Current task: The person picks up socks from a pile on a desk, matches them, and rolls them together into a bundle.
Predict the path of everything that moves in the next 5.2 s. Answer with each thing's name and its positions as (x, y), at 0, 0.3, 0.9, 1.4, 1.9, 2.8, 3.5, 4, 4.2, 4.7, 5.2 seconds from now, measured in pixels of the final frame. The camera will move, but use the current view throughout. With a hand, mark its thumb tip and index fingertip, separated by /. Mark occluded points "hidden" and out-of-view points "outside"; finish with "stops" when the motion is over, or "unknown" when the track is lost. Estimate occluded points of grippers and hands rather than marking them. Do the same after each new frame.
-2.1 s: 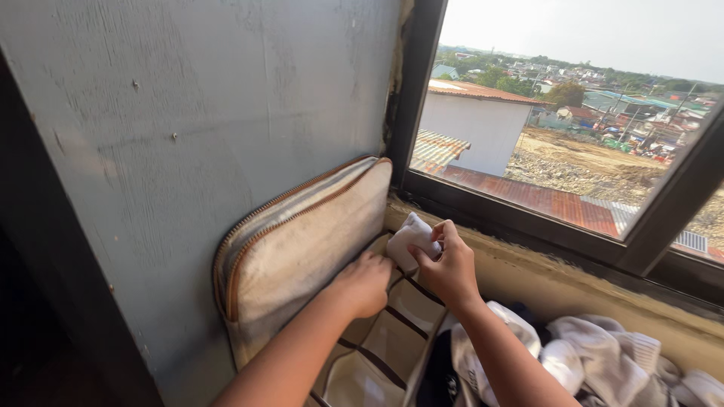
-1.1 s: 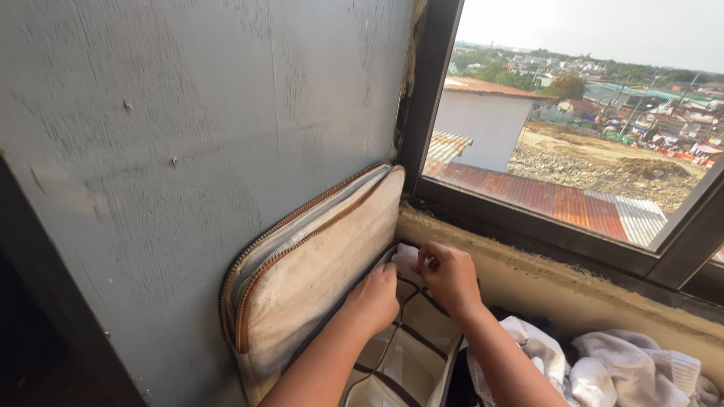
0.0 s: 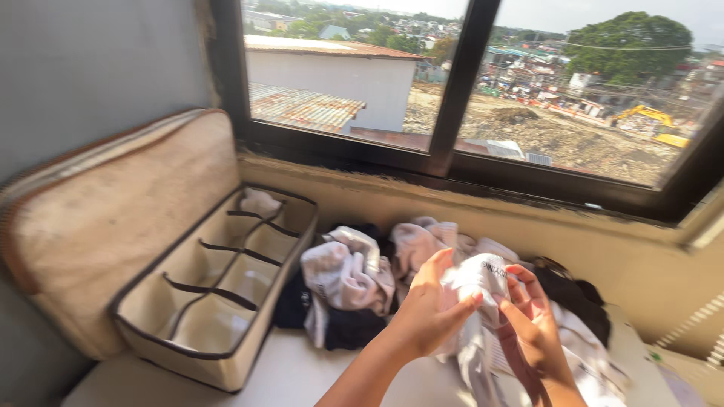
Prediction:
white sock with black lettering: (481, 305) (497, 345) (556, 375) (573, 385) (561, 381) (544, 396) outside outside outside outside (563, 401)
left hand: (480, 298)/(448, 251) (498, 336)/(495, 312) (528, 351)/(525, 312) (590, 398)/(584, 344) (571, 355)/(552, 345) (564, 351)/(554, 353) (576, 365)/(569, 362) (574, 349)/(582, 349) (598, 398)/(595, 384) (618, 396)/(604, 383) (560, 355)/(551, 347)
right hand: (501, 304)/(508, 272) (563, 356)/(523, 315) (629, 405)/(630, 365) outside/(605, 359) (582, 392)/(581, 363) (579, 389)/(587, 352) (598, 391)/(600, 368) (607, 393)/(611, 359) (631, 392)/(635, 361) (607, 388)/(606, 356) (620, 389)/(612, 379)

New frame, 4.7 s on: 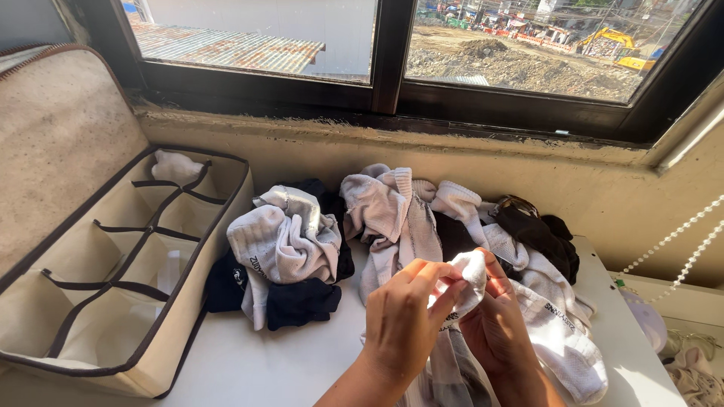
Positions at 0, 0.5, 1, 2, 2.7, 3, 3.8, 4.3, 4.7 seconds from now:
white sock with black lettering: (452, 311) (436, 301) (445, 328) (450, 318) (447, 323) (439, 313) (434, 324) (434, 316) (440, 327)
left hand: (464, 284)/(454, 276) (425, 259)/(419, 254) (444, 283)/(438, 299) (447, 267)/(439, 263) (443, 272)/(430, 272) (415, 251)/(413, 252) (435, 271)/(428, 265) (413, 249)/(411, 244) (412, 256)/(412, 257)
right hand: (471, 281)/(474, 253) (489, 280)/(480, 273) (490, 279)/(484, 251) (472, 296)/(488, 235) (466, 283)/(466, 241) (466, 283)/(467, 244) (452, 281)/(444, 276) (453, 280)/(451, 283) (439, 286)/(441, 271)

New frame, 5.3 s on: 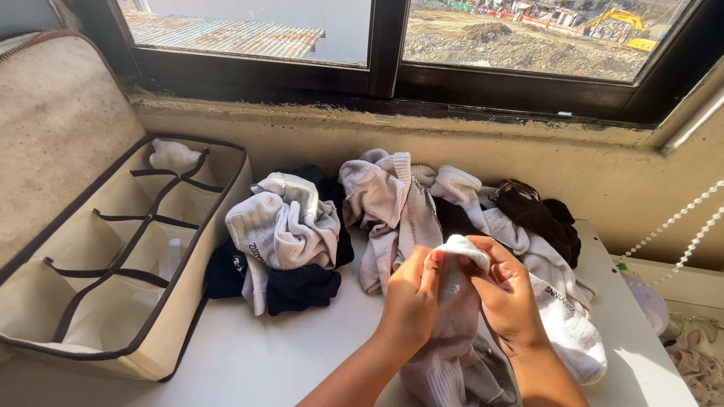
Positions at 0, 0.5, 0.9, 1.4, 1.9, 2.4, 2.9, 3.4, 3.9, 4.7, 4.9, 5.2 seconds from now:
white sock with black lettering: (450, 317) (447, 315) (447, 318) (445, 323) (435, 324) (450, 315) (434, 249) (359, 343) (365, 369) (351, 322) (351, 331) (338, 328)
left hand: (439, 254)/(442, 265) (448, 271)/(443, 256) (446, 252)/(442, 239) (454, 282)/(453, 269) (448, 260)/(443, 266) (456, 266)/(455, 256) (383, 233)/(381, 220) (326, 293)/(319, 286) outside/(322, 343) (306, 314)/(290, 300) (322, 321)/(314, 317) (341, 320)/(326, 291)
right hand: (469, 278)/(460, 247) (478, 267)/(472, 237) (472, 272)/(461, 242) (476, 260)/(470, 255) (466, 261)/(455, 255) (504, 246)/(480, 241) (525, 254)/(529, 221) (422, 347)/(412, 335) (414, 356)/(402, 345) (384, 329)/(370, 288) (378, 321)/(372, 289) (361, 329)/(354, 303)

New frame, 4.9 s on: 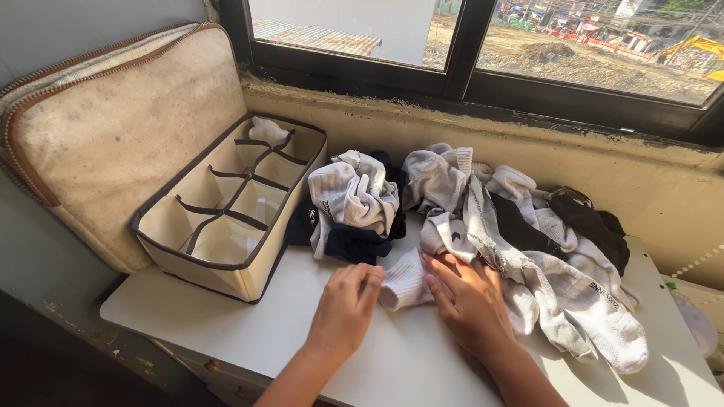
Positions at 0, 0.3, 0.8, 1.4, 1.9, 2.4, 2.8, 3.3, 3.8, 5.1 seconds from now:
white sock with black lettering: (409, 280) (400, 274) (381, 282) (392, 283) (411, 298) (348, 295) (370, 293) (374, 312) (366, 294) (409, 297)
left hand: (385, 271)/(377, 269) (400, 274)/(388, 249) (364, 290)/(352, 252) (379, 288)/(376, 257) (381, 290)/(366, 284) (407, 284)/(417, 258) (416, 300)/(408, 271) (453, 294)/(435, 290) (454, 256)/(445, 245) (455, 253)/(433, 265)
right hand: (430, 281)/(427, 256) (417, 281)/(412, 261) (401, 278)/(399, 242) (405, 290)/(395, 253) (443, 299)/(437, 272) (411, 294)/(404, 287) (491, 284)/(492, 278) (466, 274)/(463, 289) (457, 285)/(453, 289) (481, 266)/(466, 264)

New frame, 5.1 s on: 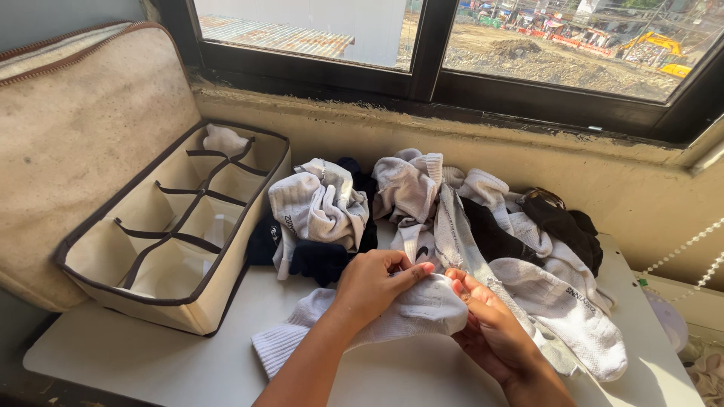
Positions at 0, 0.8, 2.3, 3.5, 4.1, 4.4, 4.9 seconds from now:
white sock with black lettering: (385, 317) (406, 326) (421, 311) stops
white sock with black lettering: (562, 310) (562, 310) (494, 297) (474, 302) (484, 302) (505, 276) (471, 239)
left hand: (430, 269)/(408, 281) (396, 297)/(378, 285) (486, 272)/(484, 254) (451, 247)/(456, 261) (456, 248)/(457, 233) (490, 278)/(494, 278) (428, 228)/(425, 205)
right hand: (458, 281)/(443, 278) (512, 282)/(512, 265) (562, 298)/(578, 272) (482, 259)/(473, 265) (506, 270)/(500, 253) (548, 238)/(561, 200) (545, 259)/(555, 237)

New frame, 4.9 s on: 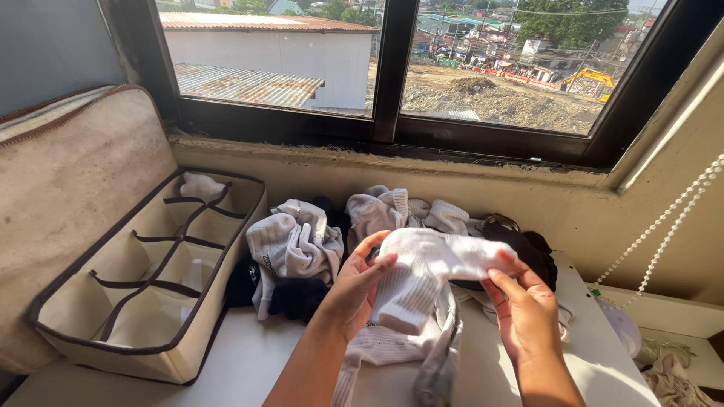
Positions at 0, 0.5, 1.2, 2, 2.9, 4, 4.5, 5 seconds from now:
white sock with black lettering: (436, 262) (441, 273) (437, 278) (453, 285) (424, 300) (369, 340) (373, 340) (361, 334)
left hand: (393, 256)/(391, 234) (404, 276)/(402, 273) (415, 309)/(408, 266) (431, 320)/(423, 307) (399, 254)/(409, 274) (327, 342)/(325, 327) (346, 359)/(331, 322) (312, 321)/(301, 301)
right hand: (500, 275)/(506, 255) (417, 313)/(424, 294) (497, 284)/(510, 258) (480, 255)/(484, 251) (453, 288)/(464, 303) (419, 314)/(410, 298) (426, 316)/(421, 303) (414, 296)/(414, 288)

